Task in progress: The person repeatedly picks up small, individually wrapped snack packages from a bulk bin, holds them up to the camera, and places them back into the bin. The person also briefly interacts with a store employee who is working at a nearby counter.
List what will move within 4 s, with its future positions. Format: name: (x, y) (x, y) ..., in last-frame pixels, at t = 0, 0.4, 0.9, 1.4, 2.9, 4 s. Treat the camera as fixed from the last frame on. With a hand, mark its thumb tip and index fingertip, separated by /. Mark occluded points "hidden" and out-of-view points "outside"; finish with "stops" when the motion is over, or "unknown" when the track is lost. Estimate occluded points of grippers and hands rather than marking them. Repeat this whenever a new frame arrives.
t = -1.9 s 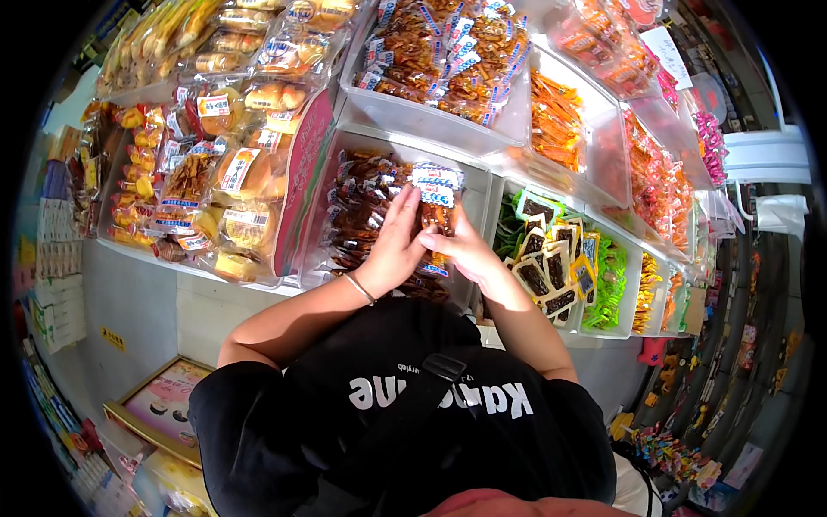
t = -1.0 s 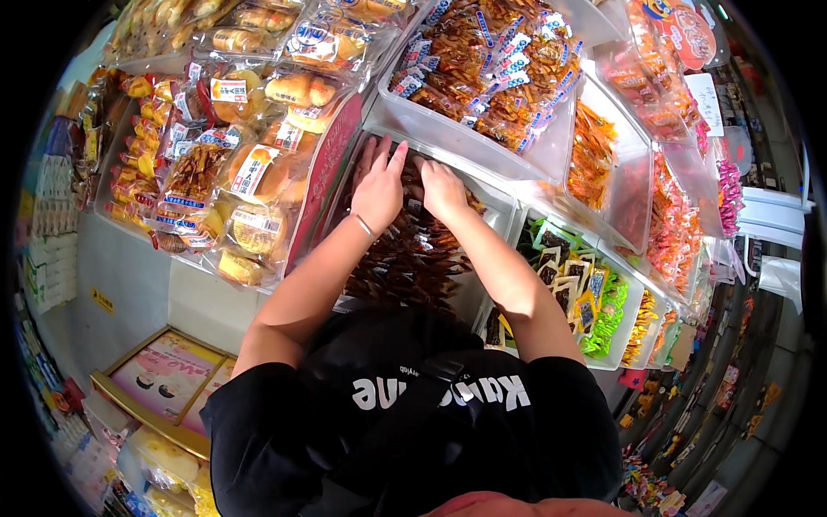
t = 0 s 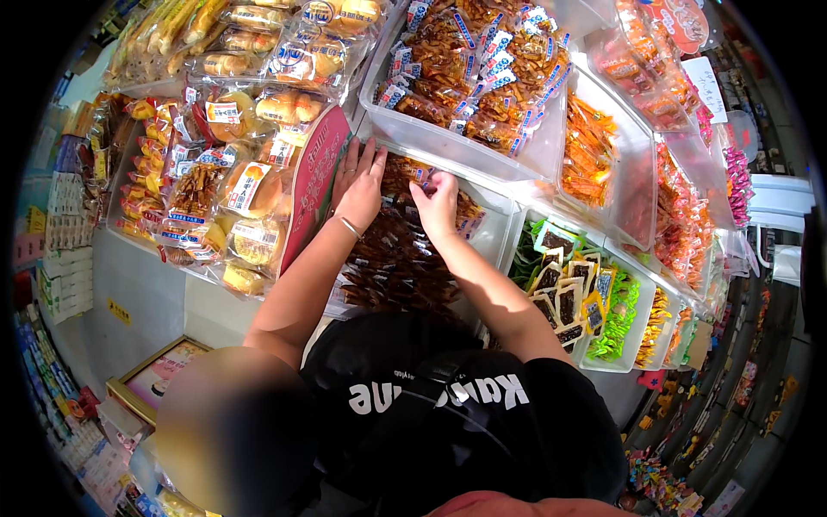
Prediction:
clear brown snack packet with blue-white label: hidden (423, 108) (417, 100) (454, 108) (361, 210) (389, 215)
clear brown snack packet with blue-white label: hidden hidden hidden hidden (476, 74) (617, 279)
left hand: (372, 175)/(380, 146) (382, 182)/(385, 147) (392, 186)/(400, 154) (418, 183)/(411, 149) (401, 175)/(388, 206) (349, 154)/(411, 191)
right hand: (412, 188)/(436, 173) (403, 194)/(430, 166) (427, 104)/(432, 95) (485, 112)/(489, 108) (489, 83)/(493, 88) (582, 258)/(575, 294)

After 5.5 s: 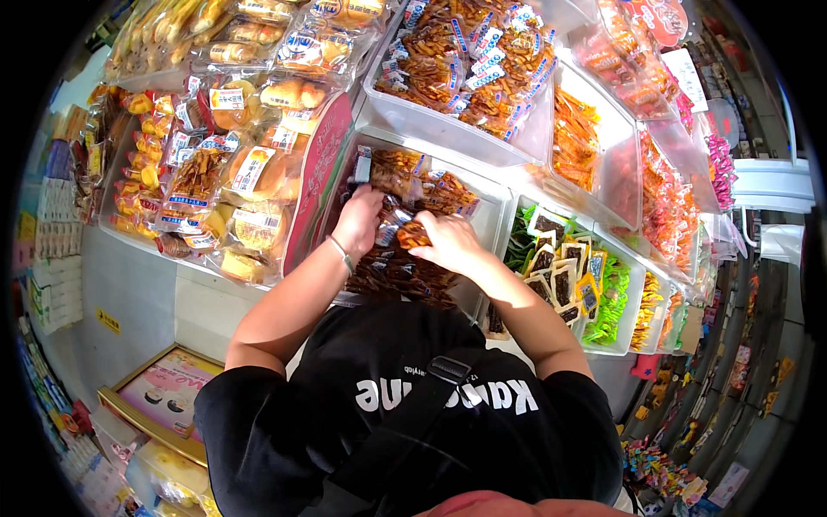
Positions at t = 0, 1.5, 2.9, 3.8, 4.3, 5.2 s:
left hand: (380, 190)/(371, 185) (377, 189)/(390, 148) (378, 197)/(390, 155) (358, 292)/(349, 268) (361, 295)/(347, 270) (360, 296)/(348, 276)
right hand: (415, 250)/(424, 220) (392, 206)/(399, 197) (409, 221)/(423, 212) (397, 279)/(401, 276) (390, 271)/(390, 271) (369, 258)/(376, 251)

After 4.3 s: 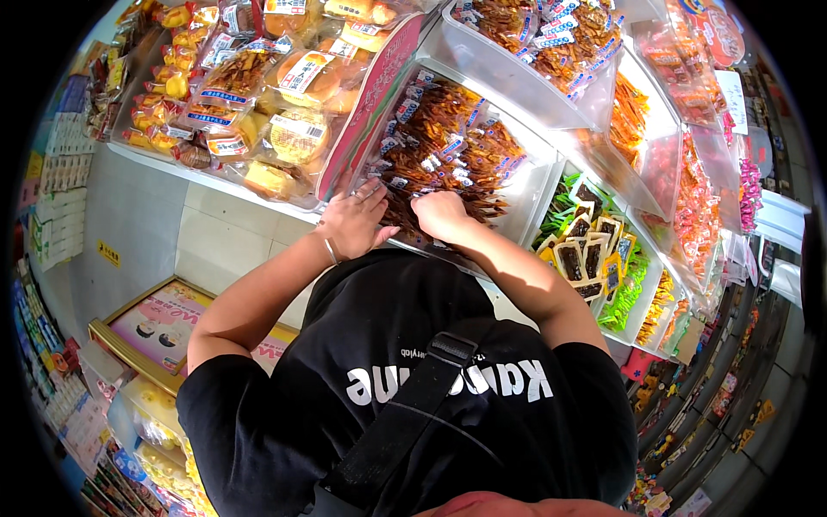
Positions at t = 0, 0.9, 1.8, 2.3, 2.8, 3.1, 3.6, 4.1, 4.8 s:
clear brown snack packet with blue-white label: hidden hidden (491, 34) (509, 53) (542, 127) (478, 91) (448, 116) (461, 123) (451, 162)
clear brown snack packet with blue-white label: hidden hidden hidden hidden hidden hidden (486, 31) (567, 109) (568, 134)
left hand: (393, 229)/(380, 202) (392, 231)/(379, 209) (460, 179)/(465, 160) (478, 94)/(466, 70) (544, 160)/(489, 60) (496, 115)/(482, 73) (445, 106)/(454, 101) (463, 119)/(467, 109) (444, 133)/(459, 126)
right hand: (422, 211)/(422, 211) (404, 193)/(413, 187) (496, 41)/(503, 28) (545, 56)/(543, 59) (520, 106)/(508, 109) (504, 83)/(493, 91) (493, 28)/(504, 22) (586, 109)/(555, 103) (577, 120)/(557, 119)

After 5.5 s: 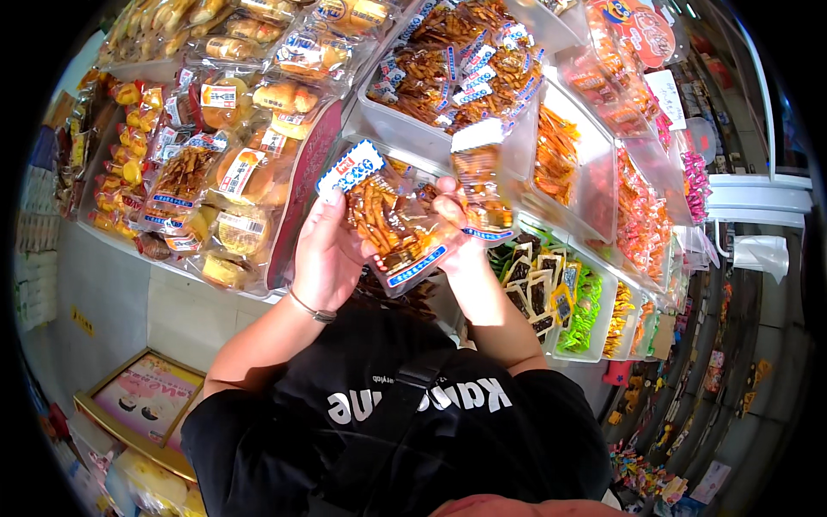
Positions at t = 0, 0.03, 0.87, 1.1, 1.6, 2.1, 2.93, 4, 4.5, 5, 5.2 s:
clear brown snack packet with blue-white label: (384, 217) (382, 219) (320, 268) (321, 271) (320, 270) (325, 272) (366, 272) (486, 321) (494, 326) (502, 331) (501, 331)
clear brown snack packet with blue-white label: (482, 181) (490, 184) (508, 231) (505, 233) (519, 235) (533, 237) (599, 319) (594, 438) stops
left hand: (335, 192)/(363, 176) (335, 192)/(366, 176) (335, 244)/(372, 253) (337, 246)/(375, 259) (344, 251)/(373, 266) (349, 251)/(371, 262) (394, 274)/(405, 274) (486, 329)/(504, 333) unknown
right hand: (466, 190)/(443, 177) (468, 191)/(449, 184) (468, 251)/(466, 269) (466, 258)/(466, 272) unknown

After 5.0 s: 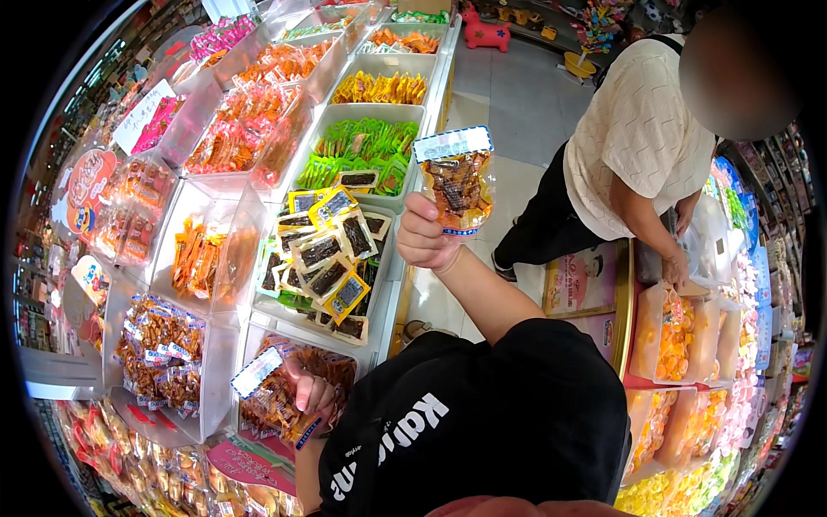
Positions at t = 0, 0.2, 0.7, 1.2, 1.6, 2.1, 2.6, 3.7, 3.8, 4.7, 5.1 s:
clear brown snack packet with blue-white label: (278, 396) (277, 398) (280, 400) (294, 376) (329, 337) (354, 319) (357, 322) (363, 347) (364, 346) (348, 358) (332, 368)
clear brown snack packet with blue-white label: (457, 181) (457, 179) (462, 180) (524, 179) (616, 220) (640, 244) (642, 253) (642, 259) (642, 259) (647, 258) (629, 268)
left hand: (292, 383)/(294, 368) (292, 387)/(293, 372) (293, 388)/(296, 377) (310, 359)/(317, 351) (340, 317)/(354, 319) (367, 304)/(385, 307) (374, 308)/(388, 312) (381, 331)/(394, 334) (382, 333)/(394, 335) (364, 341)/(377, 344) (346, 353)/(368, 346)
right hand: (433, 200)/(437, 214) (432, 199)/(437, 214) (452, 192)/(438, 214) (508, 183)/(502, 191) (601, 209)/(599, 211) (626, 233)/(626, 231) (629, 239)/(628, 242) (628, 249)/(628, 247) (629, 249)/(629, 248) (630, 252)/(623, 255) (599, 271)/(591, 281)

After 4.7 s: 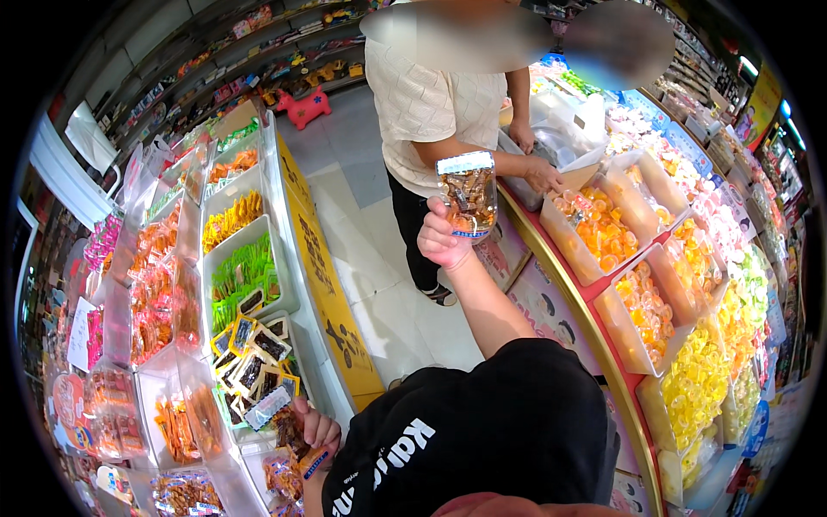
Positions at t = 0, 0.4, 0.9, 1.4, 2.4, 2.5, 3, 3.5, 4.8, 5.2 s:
clear brown snack packet with blue-white label: (289, 430) (282, 443) (284, 492) outside outside outside outside outside (295, 491) (287, 490)
clear brown snack packet with blue-white label: (469, 195) (424, 222) (264, 310) (241, 469) (245, 484) (247, 486) (289, 501) (282, 474) (301, 459) hidden
left hand: (294, 413)/(303, 409) (286, 427)/(295, 413) (280, 479)/(285, 468) outside outside/(279, 506) outside/(273, 506) outside (277, 513)/(286, 502) (282, 490)/(302, 489) (275, 486)/(298, 487)
right hand: (452, 204)/(444, 212) (399, 245)/(403, 257) (256, 333)/(281, 350) (250, 476)/(272, 480) (251, 490)/(273, 492) (255, 492)/(277, 493) outside (231, 501)/(219, 506) outside (304, 516)/(255, 501)

